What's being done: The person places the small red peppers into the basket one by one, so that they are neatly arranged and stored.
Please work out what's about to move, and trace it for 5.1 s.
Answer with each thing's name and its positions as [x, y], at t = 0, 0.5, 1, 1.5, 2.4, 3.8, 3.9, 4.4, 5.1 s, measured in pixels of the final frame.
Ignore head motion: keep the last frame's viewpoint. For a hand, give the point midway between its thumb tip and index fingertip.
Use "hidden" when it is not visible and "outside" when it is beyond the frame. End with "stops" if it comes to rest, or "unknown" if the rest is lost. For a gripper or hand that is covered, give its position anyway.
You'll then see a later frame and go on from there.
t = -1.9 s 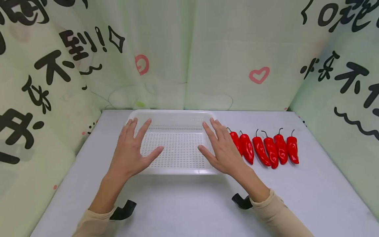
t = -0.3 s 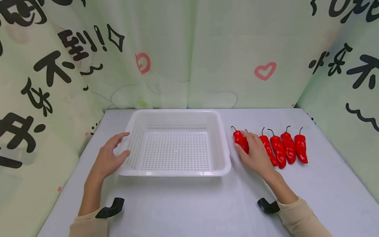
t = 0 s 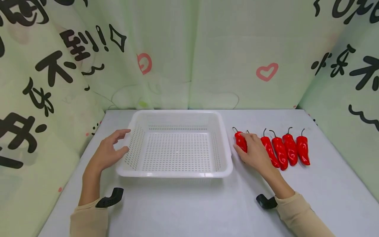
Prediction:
small red pepper: [242, 143] [242, 143] [242, 143] [240, 143] [241, 141] [230, 125] [228, 125] [218, 124] [208, 126]
right hand: [242, 141] [240, 142] [240, 142] [240, 142] [243, 140] [232, 123] [231, 123] [221, 121] [210, 123]

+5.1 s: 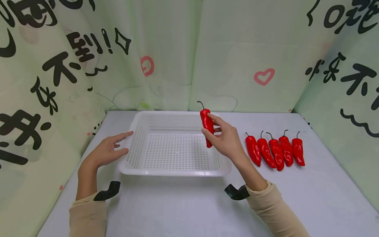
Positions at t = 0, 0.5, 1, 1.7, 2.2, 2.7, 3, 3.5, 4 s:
small red pepper: [208, 126] [199, 126] [189, 128] [173, 130] [166, 132] [160, 132] [157, 134] [154, 135] [153, 137]
right hand: [210, 124] [201, 123] [191, 125] [176, 127] [168, 128] [163, 128] [161, 129] [160, 131] [160, 133]

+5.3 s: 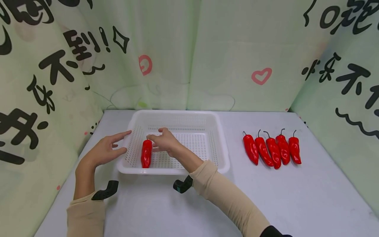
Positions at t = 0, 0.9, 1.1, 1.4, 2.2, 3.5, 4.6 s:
right hand: [159, 133] [171, 130] [173, 130] [179, 131] [201, 134] [234, 130] [249, 133]

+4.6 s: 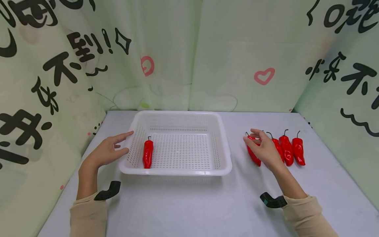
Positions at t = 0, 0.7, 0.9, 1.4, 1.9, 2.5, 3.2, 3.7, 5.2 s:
small red pepper: [253, 151] [253, 151] [253, 151] [253, 149] [250, 149] [250, 149] [250, 147] [250, 142] [237, 132]
right hand: [251, 134] [255, 139] [256, 140] [254, 141] [252, 146] [253, 146] [254, 144] [254, 140] [241, 129]

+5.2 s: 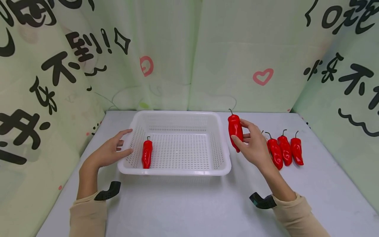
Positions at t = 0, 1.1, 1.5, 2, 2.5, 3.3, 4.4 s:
small red pepper: [236, 132] [214, 129] [207, 131] [199, 132] [190, 134] [177, 138] [167, 146]
right hand: [240, 129] [219, 127] [212, 128] [203, 130] [195, 131] [182, 134] [171, 141]

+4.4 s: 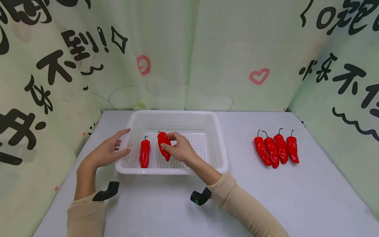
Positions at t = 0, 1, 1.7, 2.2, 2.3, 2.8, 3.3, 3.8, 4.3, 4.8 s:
small red pepper: [165, 145] [156, 151] stops
right hand: [169, 140] [167, 142] [176, 138] [188, 133] [191, 132] [199, 132] [209, 131] [218, 133] [224, 134] [232, 133]

